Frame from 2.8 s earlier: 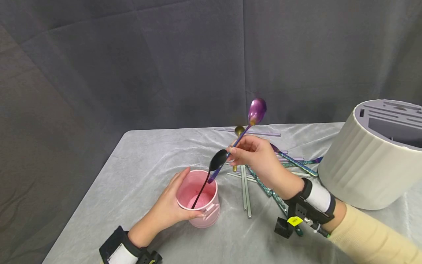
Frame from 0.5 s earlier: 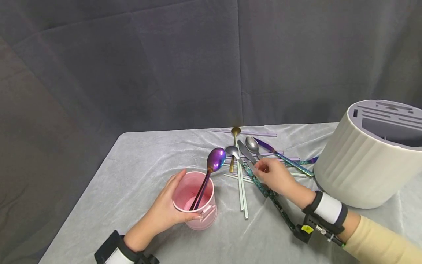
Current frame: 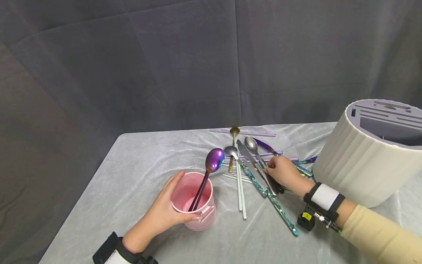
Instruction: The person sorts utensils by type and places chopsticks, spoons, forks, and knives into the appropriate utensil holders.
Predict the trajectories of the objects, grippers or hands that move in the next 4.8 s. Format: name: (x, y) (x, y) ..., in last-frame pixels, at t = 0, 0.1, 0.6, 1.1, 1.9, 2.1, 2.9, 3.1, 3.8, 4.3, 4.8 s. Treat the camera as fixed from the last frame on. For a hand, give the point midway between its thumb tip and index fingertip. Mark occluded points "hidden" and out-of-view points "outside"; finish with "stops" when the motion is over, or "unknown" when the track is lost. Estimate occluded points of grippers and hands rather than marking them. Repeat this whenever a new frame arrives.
silver spoon: (263, 163) (263, 163) (263, 161) (271, 157) (258, 146) (248, 144) (212, 175) (211, 178) (210, 183) stops
right hand: (264, 167) (265, 169) (264, 169) (269, 164) (252, 160) (238, 159) (206, 186) (205, 189) (211, 189) (228, 180) (247, 176)

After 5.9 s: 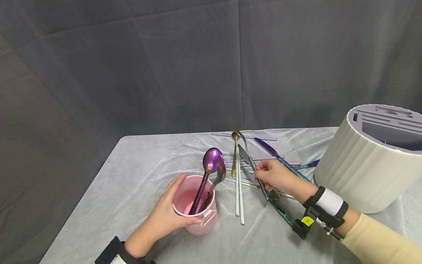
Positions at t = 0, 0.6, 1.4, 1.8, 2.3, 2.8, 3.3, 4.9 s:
green-handled spoon: (254, 168) (251, 156) (247, 151) (212, 174) (204, 195) (204, 192) (206, 182) (206, 182)
right hand: (254, 172) (249, 173) (228, 170) (207, 181) (203, 194) (207, 188) (222, 184) (413, 115)

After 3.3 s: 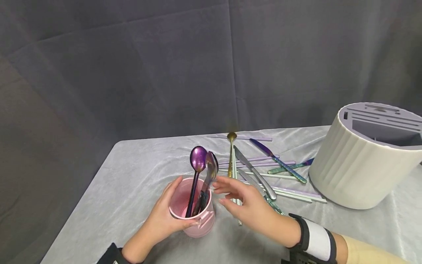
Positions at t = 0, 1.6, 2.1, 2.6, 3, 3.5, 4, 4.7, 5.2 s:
green-handled knife: (266, 198) (266, 198) (266, 198) (266, 198) (266, 198) (266, 198) (268, 192) (270, 189) (289, 132)
left hand: (192, 195) (191, 195) (192, 195) (183, 189) (258, 202) (265, 195) (265, 188) (266, 182) (281, 135)
right hand: (218, 186) (401, 112) (410, 117) unknown

